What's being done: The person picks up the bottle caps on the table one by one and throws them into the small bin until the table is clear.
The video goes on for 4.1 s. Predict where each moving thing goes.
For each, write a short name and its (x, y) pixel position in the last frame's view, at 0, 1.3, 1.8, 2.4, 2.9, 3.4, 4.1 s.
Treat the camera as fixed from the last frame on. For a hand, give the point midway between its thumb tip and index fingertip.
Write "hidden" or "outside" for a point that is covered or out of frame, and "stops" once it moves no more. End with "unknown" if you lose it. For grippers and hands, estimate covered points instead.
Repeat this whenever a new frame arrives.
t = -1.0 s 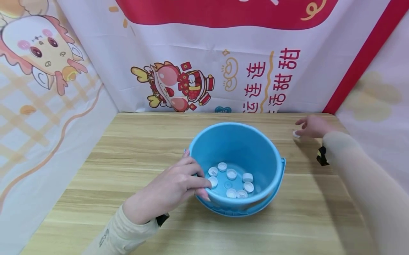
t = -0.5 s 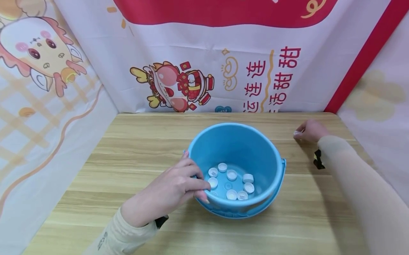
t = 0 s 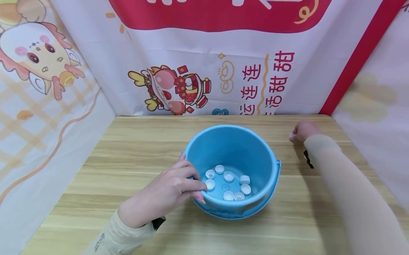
white bottle cap: (292, 136) (287, 124) (261, 105) (222, 114) (223, 118) (218, 184) (218, 184)
right hand: (288, 137) (279, 124) (254, 106) (215, 115) (215, 120) (218, 127) (229, 123)

